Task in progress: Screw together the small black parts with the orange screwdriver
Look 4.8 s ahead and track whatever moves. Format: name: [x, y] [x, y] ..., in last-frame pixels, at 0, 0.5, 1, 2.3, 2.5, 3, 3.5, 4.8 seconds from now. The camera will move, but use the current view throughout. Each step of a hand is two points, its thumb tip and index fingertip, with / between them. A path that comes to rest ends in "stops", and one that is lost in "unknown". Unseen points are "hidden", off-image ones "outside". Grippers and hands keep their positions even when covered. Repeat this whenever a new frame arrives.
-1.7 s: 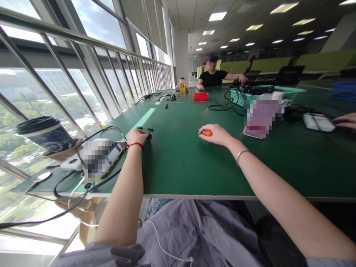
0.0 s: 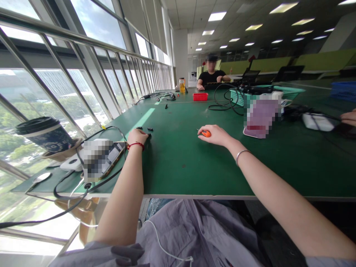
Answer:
orange and black screwdriver: [206, 133] [202, 134] [203, 136] [212, 123] [210, 125] [209, 125] [211, 123] [207, 122]
small black plastic part: [148, 136] [184, 141] [195, 143] [199, 143] stops
left hand: [149, 137]/[146, 137] [183, 142]/[182, 141] [196, 145]/[194, 145] stops
right hand: [199, 138]/[199, 137] [196, 138]/[195, 136] [199, 142]/[197, 141] [206, 120]/[212, 125] [203, 124]/[209, 127] [203, 123]/[208, 127] [204, 123]/[210, 127] [206, 121]/[204, 119]

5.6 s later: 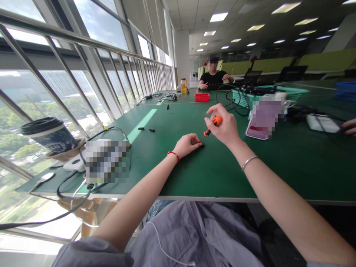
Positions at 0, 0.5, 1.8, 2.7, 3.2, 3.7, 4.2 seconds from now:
orange and black screwdriver: [213, 125] [210, 126] [204, 134] [204, 137] [222, 116] [216, 123] [217, 123]
right hand: [205, 121]/[207, 117] [201, 123]/[203, 119] [203, 139]/[202, 138] [201, 143]/[201, 142] [213, 118]/[213, 122] [209, 117]/[215, 126] [210, 116]/[215, 126]

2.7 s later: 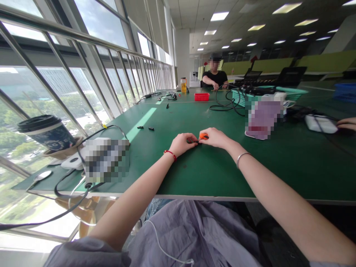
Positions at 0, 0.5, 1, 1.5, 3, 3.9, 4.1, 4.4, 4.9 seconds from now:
orange and black screwdriver: [203, 136] [221, 116] [215, 122] [216, 122] [215, 120] [212, 120] [213, 122] stops
right hand: [200, 142]/[201, 141] [213, 117]/[212, 121] [209, 116]/[214, 125] [209, 115]/[215, 125] [212, 116]/[210, 109] [210, 119]/[209, 111] [208, 118]/[209, 112] stops

